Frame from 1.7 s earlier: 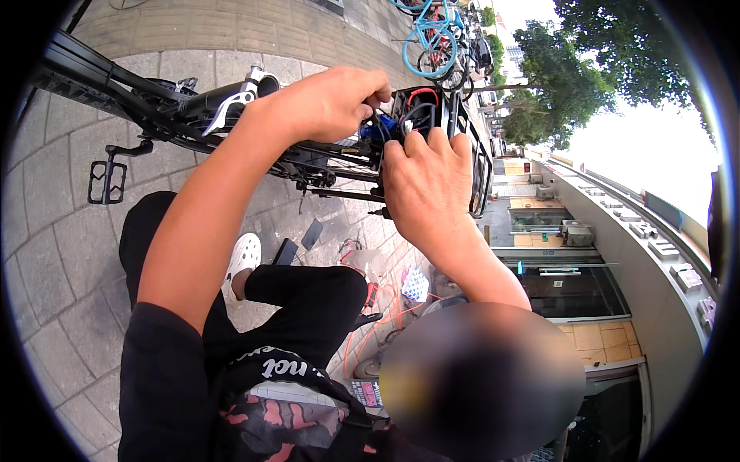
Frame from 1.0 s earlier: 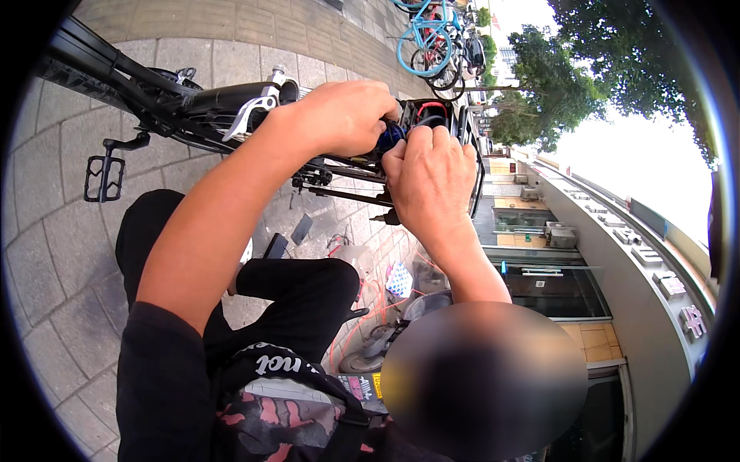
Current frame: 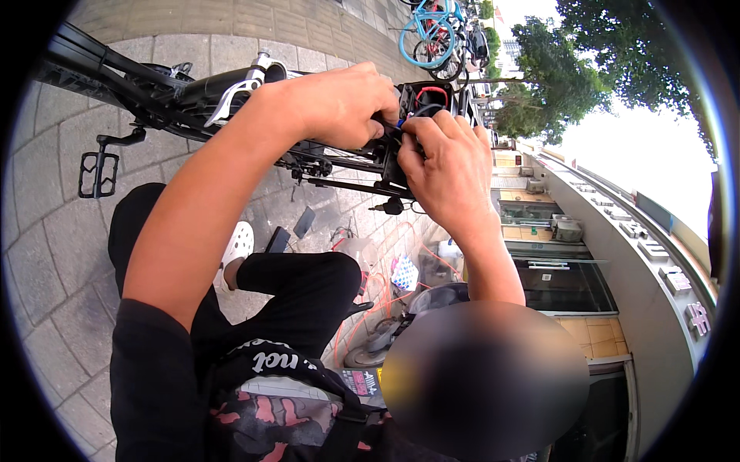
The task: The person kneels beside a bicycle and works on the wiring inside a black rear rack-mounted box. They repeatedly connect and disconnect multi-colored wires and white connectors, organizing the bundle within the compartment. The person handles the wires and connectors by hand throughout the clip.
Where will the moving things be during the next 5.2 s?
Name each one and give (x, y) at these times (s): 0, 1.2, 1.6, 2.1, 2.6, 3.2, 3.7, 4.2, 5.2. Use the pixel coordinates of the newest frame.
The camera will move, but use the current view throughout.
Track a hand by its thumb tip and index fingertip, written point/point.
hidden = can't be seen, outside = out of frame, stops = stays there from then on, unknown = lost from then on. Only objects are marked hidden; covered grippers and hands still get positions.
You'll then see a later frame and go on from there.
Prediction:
left hand: (374, 132)/(383, 120) (374, 123)/(381, 114) (367, 141)/(377, 128) (360, 136)/(366, 125) (370, 114)/(377, 107) (387, 104)/(401, 96) (385, 104)/(390, 96) (377, 107)/(380, 101) (379, 112)/(375, 109)
right hand: (409, 138)/(415, 138) (416, 149)/(417, 129) (417, 148)/(418, 139) (413, 149)/(417, 143) (405, 154)/(417, 153) (409, 180)/(408, 151) (402, 171)/(397, 140) stops

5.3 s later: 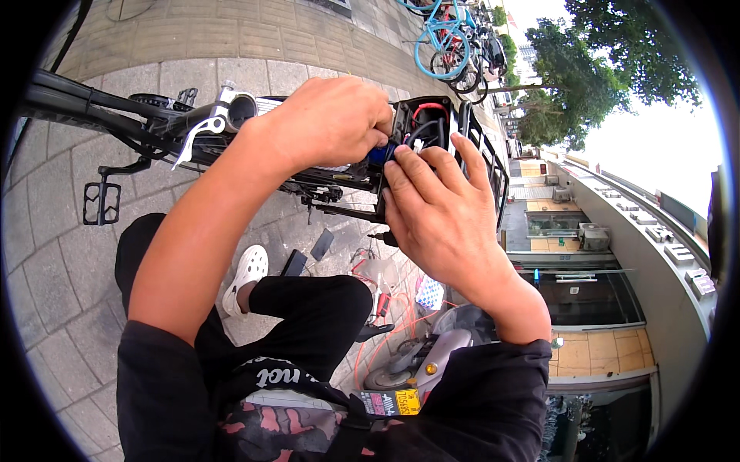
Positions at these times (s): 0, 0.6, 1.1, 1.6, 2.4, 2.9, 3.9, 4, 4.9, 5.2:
multi-colored wire bundle with connectors: (407, 140) (407, 140) (408, 143) (401, 149) (406, 146) (411, 155) (388, 147) (388, 150) (398, 147) (401, 145)
left hand: (373, 134)/(368, 130) (371, 138)/(372, 130) (372, 139)/(368, 138) (372, 169)/(373, 138) (376, 153)/(364, 132) (370, 155)/(370, 142) (326, 171)/(359, 117) (324, 168)/(357, 113) (317, 168)/(338, 110) (338, 168)/(375, 124)
right hand: (396, 194)/(394, 167) (398, 194)/(395, 169) (405, 199)/(400, 167) (414, 179)/(414, 167) (413, 187)/(409, 164) (439, 153)/(437, 137) (396, 162)/(408, 151) (397, 162)/(409, 155) (402, 162)/(417, 145) (406, 161)/(421, 141)

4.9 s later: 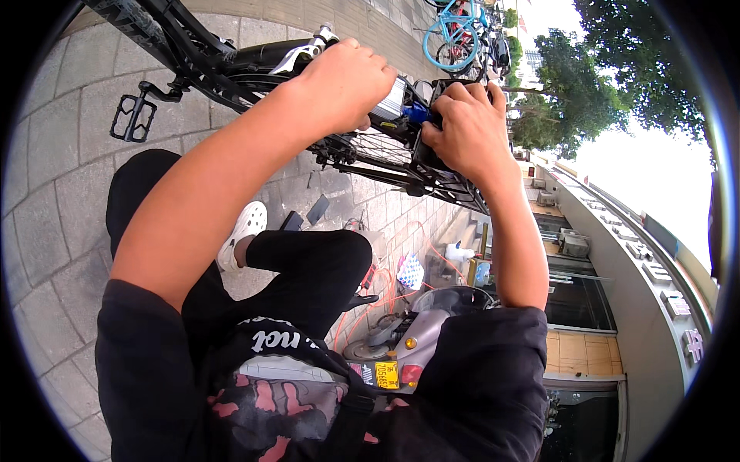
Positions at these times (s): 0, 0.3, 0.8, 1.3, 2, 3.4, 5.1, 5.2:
multi-colored wire bundle with connectors: (428, 113) (430, 112) (430, 113) (441, 117) (437, 116) (428, 114) (407, 87) (408, 78)
left hand: (355, 120)/(382, 75) (375, 122)/(412, 91) (377, 116)/(412, 108) (380, 118)/(415, 103) (398, 115)/(424, 90) (393, 132)/(401, 113) (382, 91)/(381, 76) (376, 93)/(374, 75)
right hand: (430, 125)/(443, 115) (434, 125)/(446, 112) (433, 125)/(441, 110) (478, 142)/(486, 120) (474, 168)/(479, 158) (471, 163)/(475, 153) (425, 107)/(432, 74) (424, 94)/(433, 68)

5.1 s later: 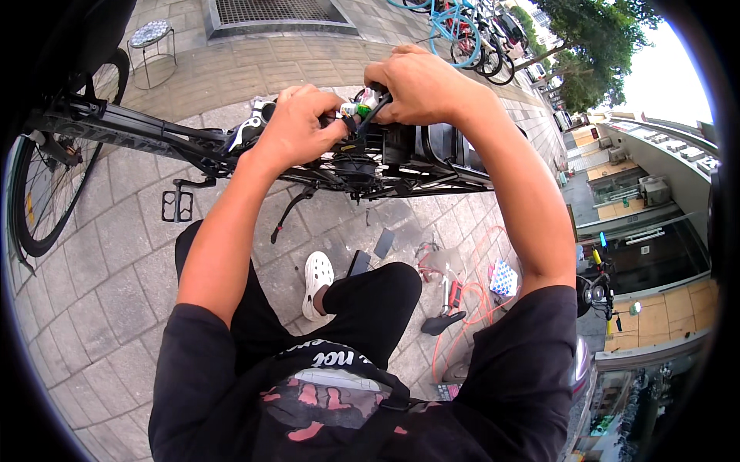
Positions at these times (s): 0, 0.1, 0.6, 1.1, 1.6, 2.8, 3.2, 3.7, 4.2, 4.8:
multi-colored wire bundle with connectors: (362, 110) (357, 102) (358, 104) (361, 94) (377, 99) (399, 114) (396, 125) (404, 127) (399, 121) (416, 124)
left hand: (342, 124)/(338, 111) (336, 129)/(331, 114) (354, 114)/(346, 109) (353, 110)/(354, 109) (370, 102)/(371, 87) (387, 123)/(395, 107) (382, 129)/(393, 113) (394, 121)/(386, 119) (397, 118)/(392, 114) (410, 120)/(402, 105)
right hand: (384, 119)/(378, 86) (374, 109)/(377, 81) (364, 90)/(382, 76) (380, 108)/(414, 93) (387, 103)/(414, 103) (414, 104)/(415, 91) (431, 102)/(423, 93) (443, 99)/(423, 90) (442, 124)/(421, 117) (479, 103)/(456, 99)

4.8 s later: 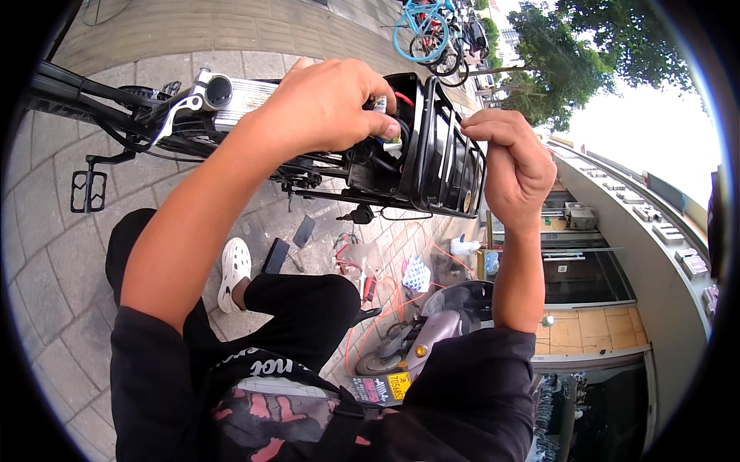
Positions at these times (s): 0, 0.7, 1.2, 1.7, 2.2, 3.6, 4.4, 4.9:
multi-colored wire bundle with connectors: (390, 135) (380, 124) (373, 117) (379, 116) (376, 113) (373, 114) stops
left hand: (386, 130)/(377, 107) (385, 122)/(366, 103) (391, 112)/(368, 86) (385, 110)/(380, 94) (342, 131)/(339, 108) (330, 138)/(335, 107) (328, 119)/(332, 104) (329, 127)/(323, 109)
right hand: (477, 139)/(457, 129) (423, 162)/(426, 145) (359, 167)/(390, 125) (375, 154)/(389, 149) (386, 146)/(392, 128) (384, 149)/(392, 124) (376, 159)/(385, 145) (375, 156)/(385, 146)

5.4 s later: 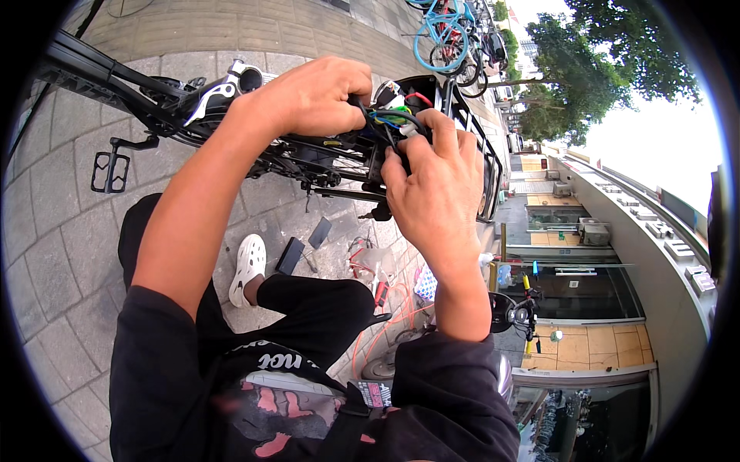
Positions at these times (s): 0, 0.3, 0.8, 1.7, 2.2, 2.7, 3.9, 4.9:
multi-colored wire bundle with connectors: (393, 117) (391, 118) (394, 121) (388, 134) (386, 137) (381, 133) (391, 127) (385, 127)
left hand: (354, 117)/(353, 104) (350, 132)/(352, 111) (362, 121)/(364, 105) (364, 130)/(376, 109) (364, 129)/(383, 98) (359, 136)/(373, 114) (376, 111)/(406, 100) (351, 114)/(363, 108)
right hand: (395, 156)/(408, 152) (399, 157)/(409, 155) (394, 167)/(409, 162) (418, 143)/(423, 139) (414, 146)/(407, 131) (390, 157)/(405, 143) (414, 133)/(409, 117) (414, 133)/(409, 121)

